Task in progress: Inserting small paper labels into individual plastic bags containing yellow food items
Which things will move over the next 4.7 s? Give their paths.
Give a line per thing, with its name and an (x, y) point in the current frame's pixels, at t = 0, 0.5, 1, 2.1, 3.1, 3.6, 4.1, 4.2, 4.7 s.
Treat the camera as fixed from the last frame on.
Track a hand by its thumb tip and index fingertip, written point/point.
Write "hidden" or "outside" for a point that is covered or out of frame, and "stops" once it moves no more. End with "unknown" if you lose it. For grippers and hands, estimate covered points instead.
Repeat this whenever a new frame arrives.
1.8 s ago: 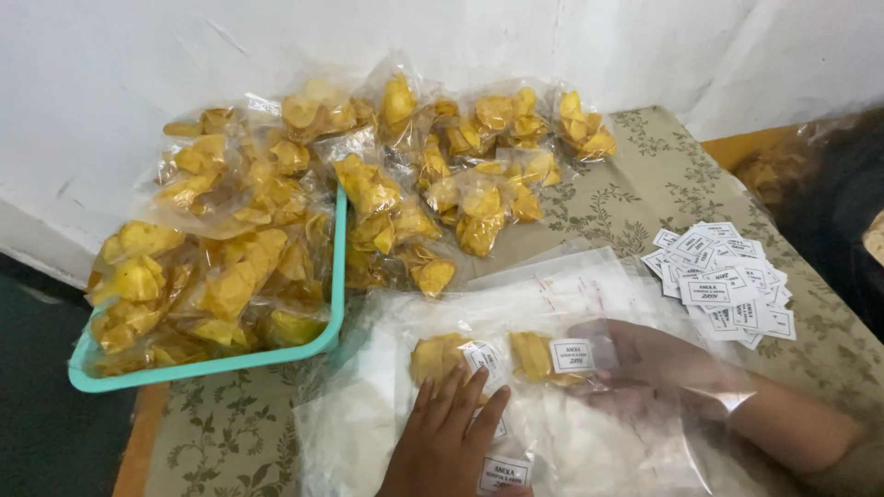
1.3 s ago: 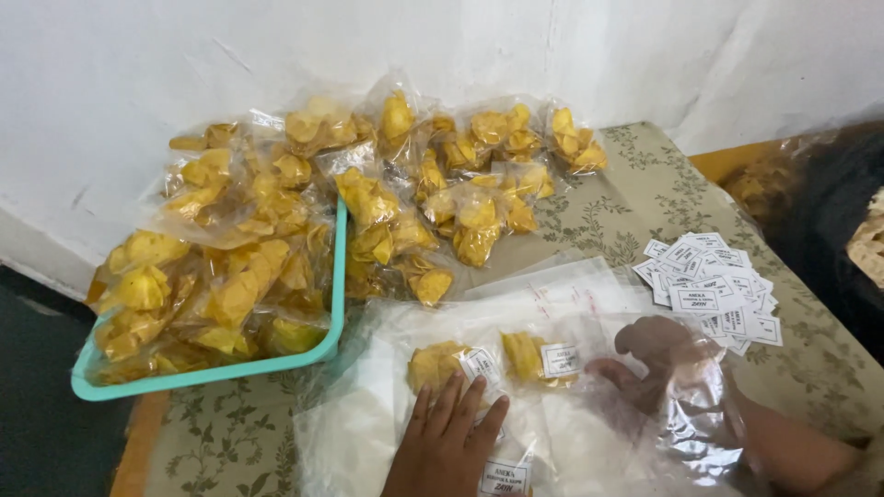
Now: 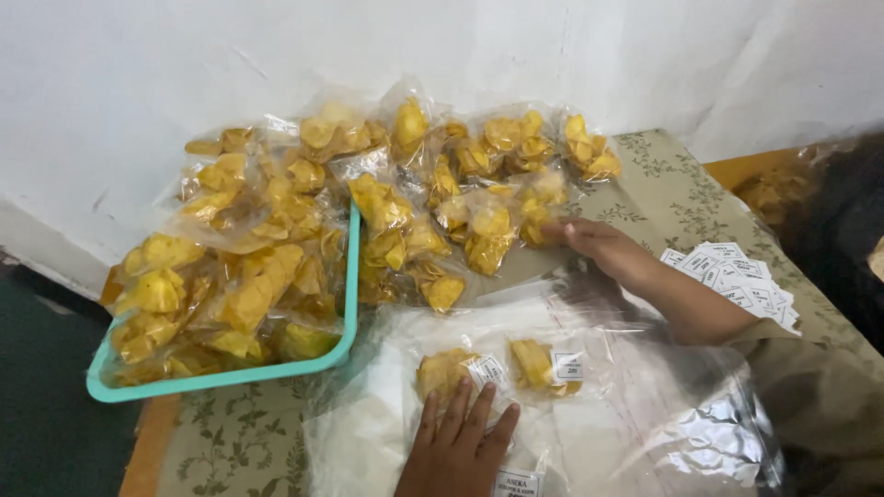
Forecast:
small clear bag of yellow chips: (540, 214) (516, 283) (514, 453) (527, 436) (502, 436) (507, 440) (526, 449) stops
small white paper label: hidden hidden hidden hidden hidden (645, 287) (576, 408) (574, 408) (552, 401)
left hand: (509, 440)/(515, 409) (493, 449)/(492, 396) (520, 482)/(526, 442) (522, 476)/(510, 415) (497, 474)/(472, 411) (502, 477)/(485, 413) (517, 482)/(519, 431) (518, 482)/(518, 434) (520, 473)/(519, 428)
right hand: (565, 228)/(542, 228) (683, 306)/(572, 302) (606, 381)/(520, 370) (685, 255)/(597, 316) (716, 249)/(729, 243) (666, 270)/(659, 286) (681, 389)/(591, 389) (652, 394)/(582, 390) (568, 367)/(566, 378)

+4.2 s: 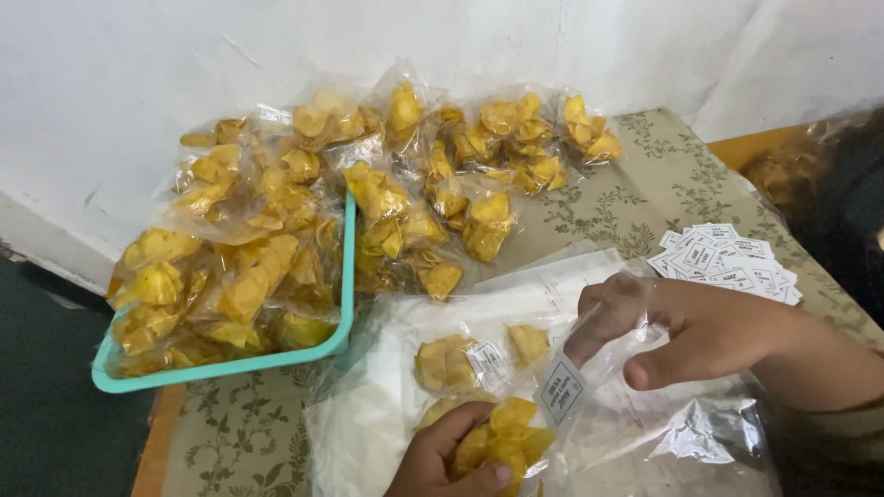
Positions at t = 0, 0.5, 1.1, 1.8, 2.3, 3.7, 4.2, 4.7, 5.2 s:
small clear bag of yellow chips: (511, 435) (512, 432) (511, 432) (506, 435) (513, 435) (516, 469) (734, 278) (686, 344) (608, 409)
small white paper label: (559, 391) (542, 385) (542, 390) (534, 414) (532, 416) (524, 490) (763, 253) (722, 338) (640, 399)
left hand: (510, 465)/(512, 418) (511, 456)/(512, 412) (502, 448)/(504, 408) (498, 441)/(502, 411) (499, 445)/(509, 407) (514, 481)/(514, 456) (498, 442)/(495, 410) (514, 453)/(505, 406) (530, 477)/(508, 399)
right hand: (635, 376)/(569, 373) (558, 351)/(556, 362) (547, 362)/(545, 360) (543, 373)/(529, 375) (590, 339)/(588, 329) (539, 490)/(505, 414) (801, 229)/(751, 203) (751, 341)/(728, 334) (705, 422)/(651, 398)

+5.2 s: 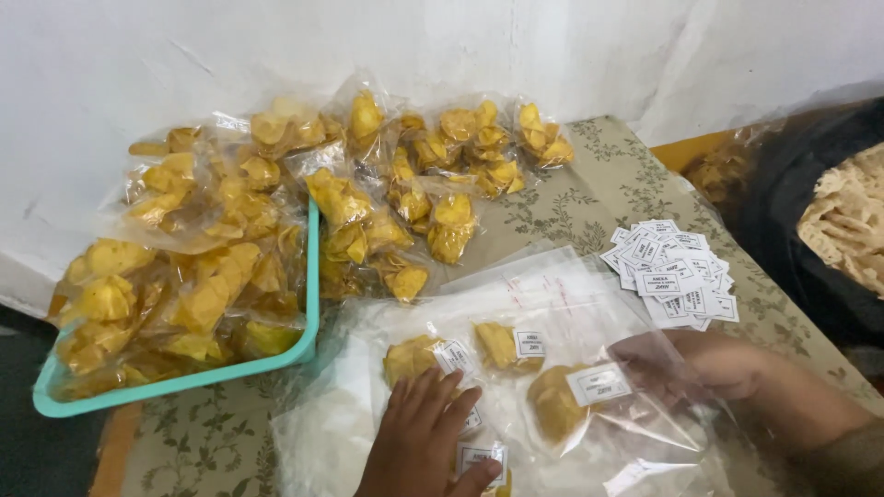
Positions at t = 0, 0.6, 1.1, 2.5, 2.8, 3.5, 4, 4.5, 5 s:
small clear bag of yellow chips: (570, 396) (529, 388) (527, 394) (535, 406) stops
small clear bag of yellow chips: (450, 229) (450, 229) (450, 229) (450, 229) (448, 232) (487, 466) (490, 438) (470, 420) (453, 408)
small white paper label: (598, 384) (553, 388) (556, 394) (560, 401) stops
large clear plastic bag: (555, 411) (559, 413) (565, 420) (574, 434) stops
left hand: (499, 466)/(476, 393) (512, 466)/(520, 444) (521, 494)/(529, 469) (526, 489)/(543, 454) (503, 456)/(515, 421) (492, 481)/(492, 423) (514, 484)/(509, 411) (470, 452)/(461, 399) (446, 433)/(425, 364)
right hand: (656, 400)/(609, 383) (562, 392)/(564, 373) (565, 400)/(553, 382) (530, 268)/(499, 236) (459, 236)/(446, 189) (597, 407)/(473, 340) (584, 304)/(564, 252) (633, 293)/(629, 233) (578, 426)/(524, 418)

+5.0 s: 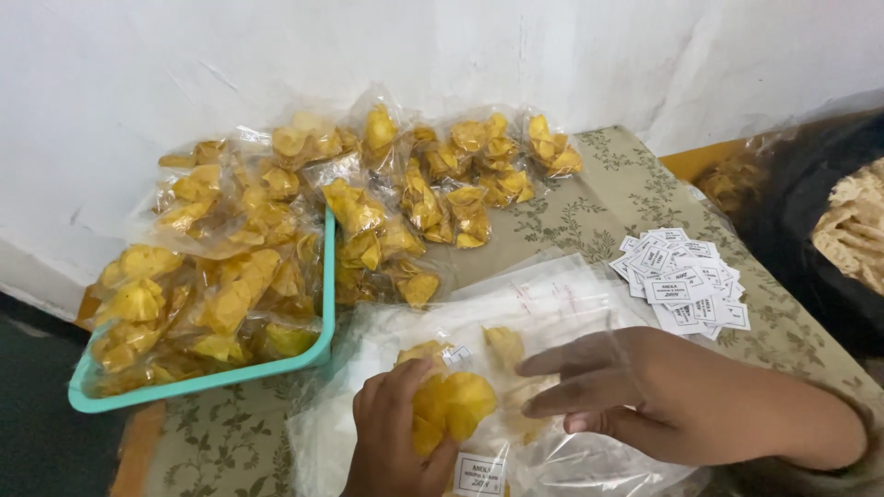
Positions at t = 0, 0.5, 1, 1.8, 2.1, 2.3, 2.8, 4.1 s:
small clear bag of yellow chips: (459, 405) (453, 401) (436, 386) (437, 383) (438, 378) (441, 377) stops
small white paper label: hidden hidden hidden (613, 246) (556, 314) (539, 322) (524, 327) (473, 369)
left hand: (453, 433)/(432, 365) (451, 436)/(428, 371) (445, 423)/(410, 360) (442, 420)/(414, 360) (436, 418)/(411, 358) (434, 419)/(411, 359) (435, 416)/(412, 357) (440, 415)/(420, 362)
right hand: (577, 421)/(525, 413) (683, 328)/(631, 314) (664, 255)/(677, 239) (616, 233)/(609, 237) (563, 289)/(544, 293) (578, 260)/(582, 328) (549, 314)/(514, 300) (511, 364)/(489, 362)

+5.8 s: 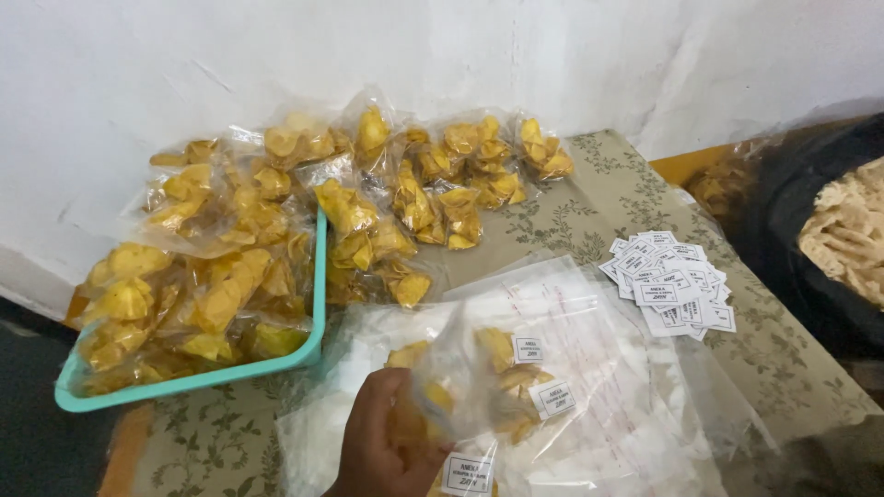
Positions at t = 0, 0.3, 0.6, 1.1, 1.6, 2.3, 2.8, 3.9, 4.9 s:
small clear bag of yellow chips: (431, 400) (446, 408) (461, 402) (500, 440) (479, 454) (488, 432) (668, 236) (650, 341) (555, 457)
small white paper label: hidden (458, 400) (472, 389) (499, 456) (479, 462) (493, 434) (704, 226) (669, 325) (581, 447)
left hand: (444, 439)/(415, 383) (460, 436)/(426, 386) (495, 466)/(426, 375) (487, 462)/(478, 417) (469, 452)/(475, 399) (494, 471)/(458, 380) (459, 430)/(453, 389) (492, 467)/(476, 403) (497, 470)/(475, 393)

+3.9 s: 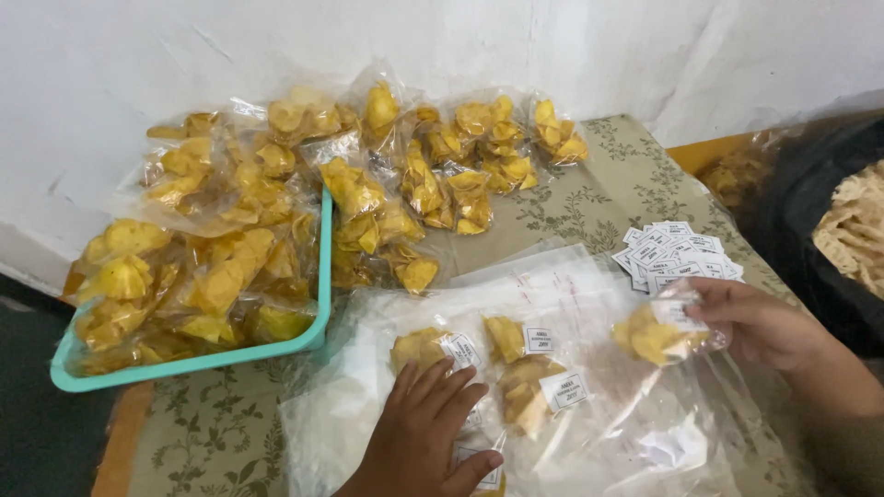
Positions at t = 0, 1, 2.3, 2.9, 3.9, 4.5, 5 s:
small clear bag of yellow chips: (663, 331) (568, 450) (557, 460) stops
small clear bag of yellow chips: (470, 203) (470, 203) (470, 203) (474, 212) (528, 424) (507, 397) (482, 388)
small white paper label: (681, 315) (590, 438) (586, 455) stops
left hand: (500, 458)/(484, 391) (504, 460)/(483, 381) (529, 474)/(547, 454) (499, 468)/(511, 409) unknown
right hand: (690, 327)/(664, 305) (600, 443)/(561, 411) (632, 207)/(610, 209) (497, 226)/(499, 232) (608, 310)/(598, 294) (671, 318)/(669, 309) (700, 372)/(574, 343)

